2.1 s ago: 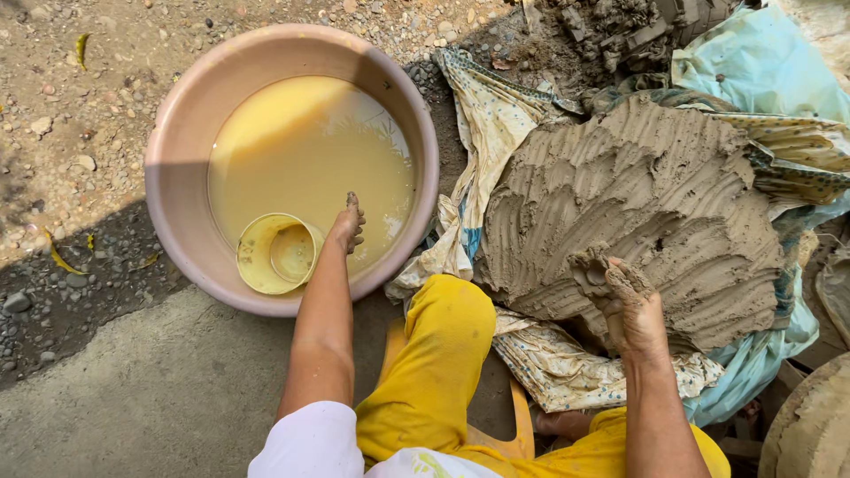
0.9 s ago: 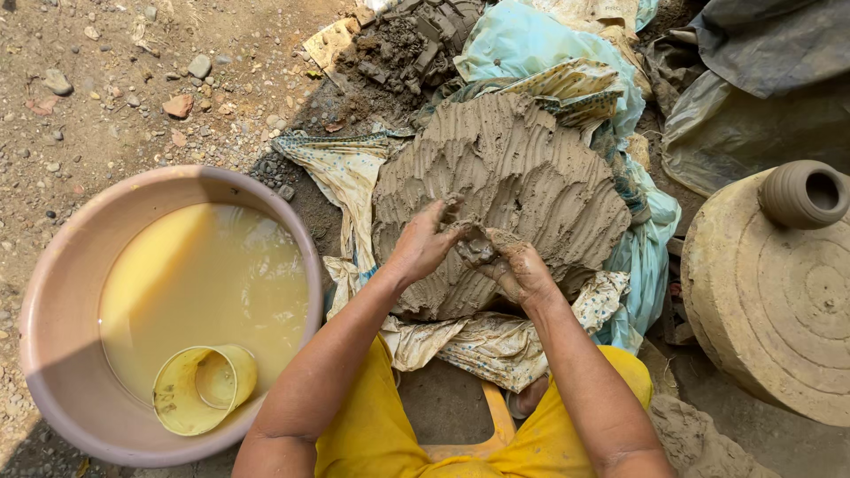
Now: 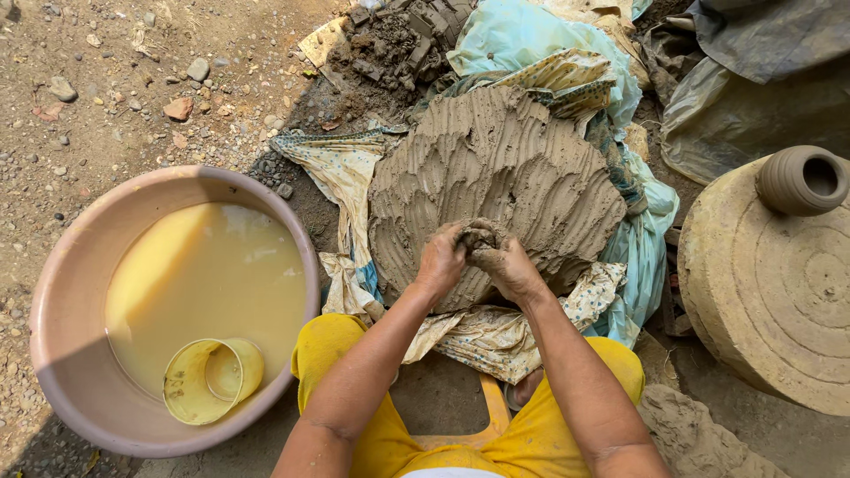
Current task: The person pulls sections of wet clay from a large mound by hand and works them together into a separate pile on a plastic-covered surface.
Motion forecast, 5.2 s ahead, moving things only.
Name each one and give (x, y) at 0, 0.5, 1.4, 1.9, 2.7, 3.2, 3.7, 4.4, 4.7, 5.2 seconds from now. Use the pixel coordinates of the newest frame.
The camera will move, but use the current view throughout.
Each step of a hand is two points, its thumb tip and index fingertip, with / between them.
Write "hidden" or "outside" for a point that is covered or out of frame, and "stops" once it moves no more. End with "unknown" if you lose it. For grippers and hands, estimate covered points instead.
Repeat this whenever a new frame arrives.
hand-sized lump of wet clay: (479, 239) (478, 244) (485, 231) (493, 229) (482, 235) (468, 230) (480, 222) (492, 226) (484, 230) (483, 228)
left hand: (464, 243)/(462, 225) (471, 250)/(476, 241) (473, 242)/(473, 213) (470, 253)/(485, 215) (468, 228)/(483, 220) (457, 232)/(459, 213) (481, 246)/(474, 202) (477, 249)/(474, 211) (470, 249)/(467, 223) (471, 228)/(471, 202)
right hand: (472, 248)/(469, 230) (480, 247)/(492, 232) (481, 242)/(483, 221) (495, 227)/(491, 210) (487, 231)/(483, 219) (478, 244)/(467, 230) (487, 233)/(485, 202) (495, 239)/(486, 209) (481, 240)/(483, 222) (505, 238)/(497, 214)

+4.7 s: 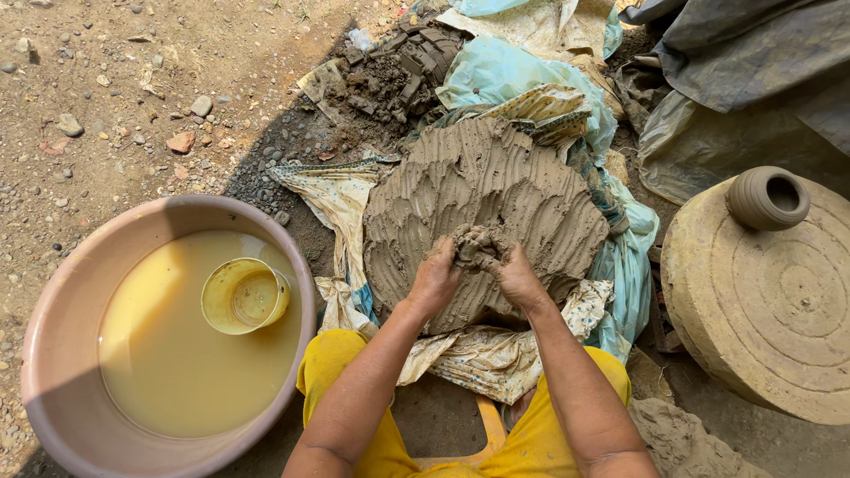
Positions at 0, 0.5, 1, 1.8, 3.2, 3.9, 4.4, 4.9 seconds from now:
hand-sized lump of wet clay: (477, 247) (475, 245) (471, 250) (432, 264) (447, 274) (426, 260) (401, 289) (396, 301)
left hand: (464, 265)/(460, 240) (464, 244)/(464, 220) (465, 263)/(471, 243) (444, 238)/(441, 226) (423, 234)/(461, 237) (405, 234)/(442, 232) (383, 248)/(420, 264) (377, 258)/(420, 277)
right hand: (474, 256)/(476, 239) (496, 253)/(488, 231) (481, 253)/(487, 240) (607, 238)/(609, 213) (635, 258)/(633, 254) (587, 257)/(589, 244) (591, 227)/(598, 231) (595, 238)/(594, 240)

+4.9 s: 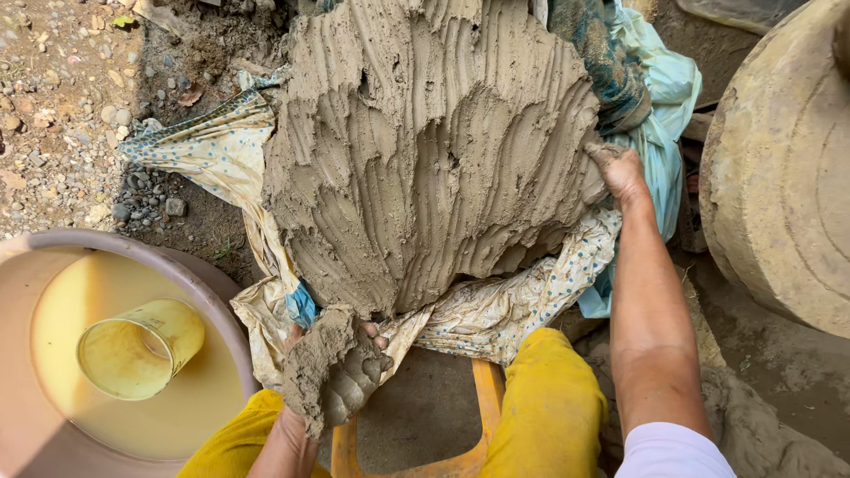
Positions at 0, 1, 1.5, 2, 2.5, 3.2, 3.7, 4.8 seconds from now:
hand-sized lump of wet clay: (333, 368) outside outside outside outside outside outside outside
left hand: (292, 318)/(358, 319) (334, 472)/(421, 404) outside outside outside outside outside outside
right hand: (588, 148)/(588, 148) outside outside outside outside outside outside outside

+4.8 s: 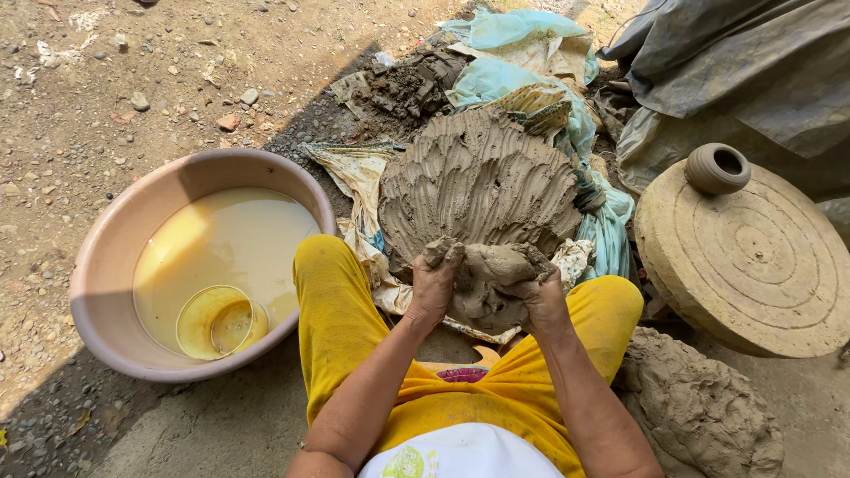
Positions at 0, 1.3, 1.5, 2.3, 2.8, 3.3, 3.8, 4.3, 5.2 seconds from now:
hand-sized lump of wet clay: (486, 276) (471, 239) (485, 245) (476, 272) (473, 269) (474, 277) (468, 270) (476, 284) (474, 275)
left hand: (455, 251)/(457, 245) (444, 236)/(450, 230) (462, 246)/(468, 239) (455, 242)/(459, 230) (455, 248)/(457, 234) (446, 240)/(449, 231) (439, 242)/(439, 231) (475, 266)/(474, 249) (458, 242)/(461, 238)
right hand: (500, 280)/(504, 254) (494, 305)/(537, 225) (472, 292)/(502, 239) (484, 264)/(500, 234) (492, 279)/(499, 259) (482, 274)/(490, 253) (474, 287)/(489, 257) (486, 290)/(491, 268) (487, 276)/(500, 230)

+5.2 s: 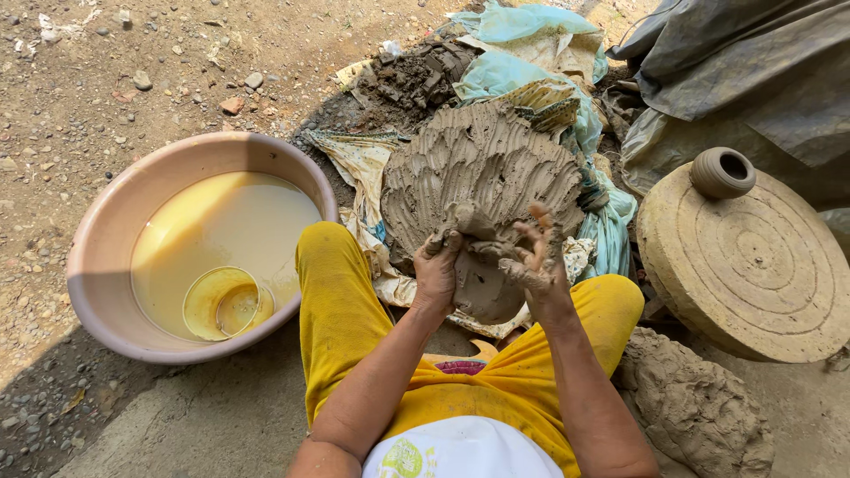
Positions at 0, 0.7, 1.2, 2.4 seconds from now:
hand-sized lump of wet clay: (481, 270) (497, 261) (485, 279) (489, 273)
left hand: (466, 235)/(469, 231) (453, 251)/(453, 231) (465, 236)/(471, 229) (490, 289)/(481, 228)
right hand: (494, 270)/(509, 224) (509, 257)/(517, 239) (490, 283)/(498, 255) (498, 265)/(504, 240)

